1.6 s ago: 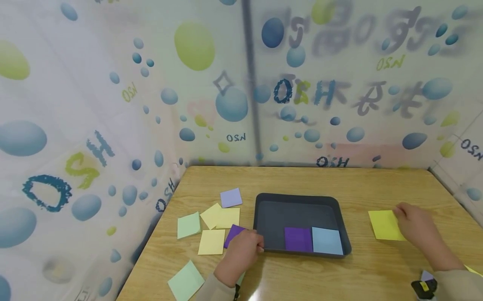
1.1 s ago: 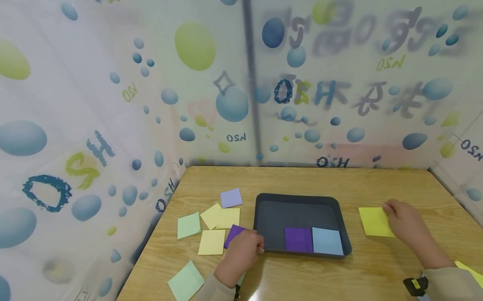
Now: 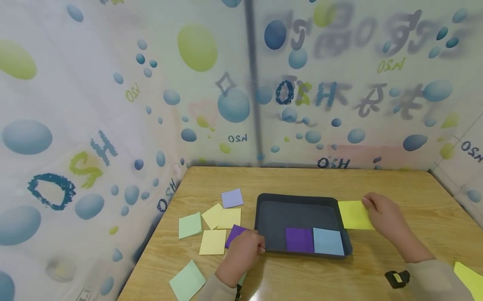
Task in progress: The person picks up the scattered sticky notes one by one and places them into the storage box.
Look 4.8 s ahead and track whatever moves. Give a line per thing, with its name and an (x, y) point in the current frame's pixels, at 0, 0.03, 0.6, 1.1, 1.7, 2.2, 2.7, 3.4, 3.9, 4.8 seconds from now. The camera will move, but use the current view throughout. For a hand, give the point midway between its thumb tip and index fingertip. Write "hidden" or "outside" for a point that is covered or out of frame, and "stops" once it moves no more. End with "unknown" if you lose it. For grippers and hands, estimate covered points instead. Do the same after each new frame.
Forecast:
bright yellow sticky note pad: (355, 215) (355, 215) (339, 213) (323, 213) (306, 211) (299, 215) stops
right hand: (359, 201) (358, 201) (339, 198) (323, 202) (308, 202) (301, 205) (301, 206) (303, 208) (303, 207) (318, 205)

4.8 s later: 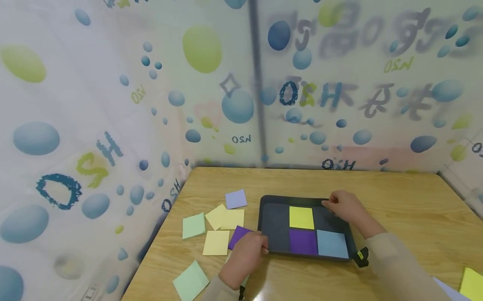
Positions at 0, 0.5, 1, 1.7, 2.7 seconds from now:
right hand: (323, 207) (327, 212) (335, 217) (350, 228) (382, 243)

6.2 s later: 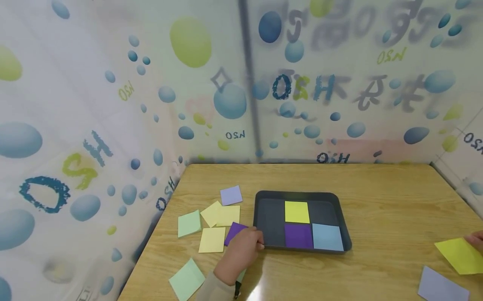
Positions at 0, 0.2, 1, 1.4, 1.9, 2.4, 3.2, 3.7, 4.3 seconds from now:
bright yellow sticky note pad: hidden hidden (401, 227) (382, 219) (357, 207) (341, 208) (314, 208) (299, 207) (297, 210)

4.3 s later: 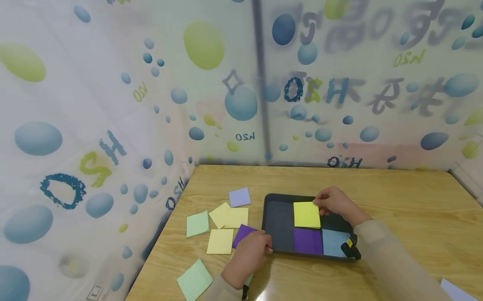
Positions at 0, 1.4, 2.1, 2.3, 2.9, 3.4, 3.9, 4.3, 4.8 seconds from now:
right hand: (310, 204) (317, 207) (323, 210) (324, 211) (332, 215) (348, 224) (355, 230) (359, 232) (368, 240)

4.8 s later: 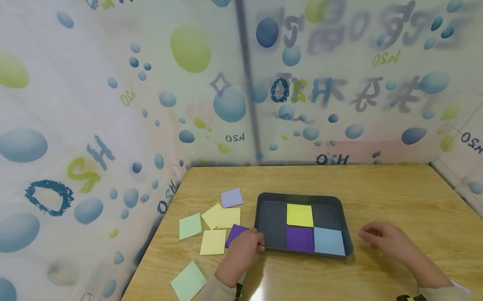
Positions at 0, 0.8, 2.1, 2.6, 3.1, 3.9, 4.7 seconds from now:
lavender sticky note pad: (459, 288) (459, 288) hidden hidden hidden (379, 230) (337, 211)
right hand: (355, 232) (383, 241) unknown

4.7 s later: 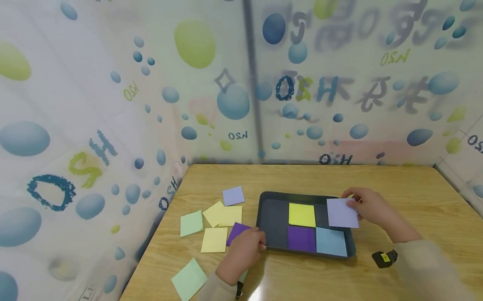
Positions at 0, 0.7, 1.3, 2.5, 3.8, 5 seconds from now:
lavender sticky note pad: (343, 212) (329, 213) (328, 216) stops
left hand: (260, 249) (260, 250) (260, 249) (260, 250) (261, 249) (236, 198)
right hand: (342, 202) (328, 203) (327, 208) (327, 205) (338, 262) (338, 261)

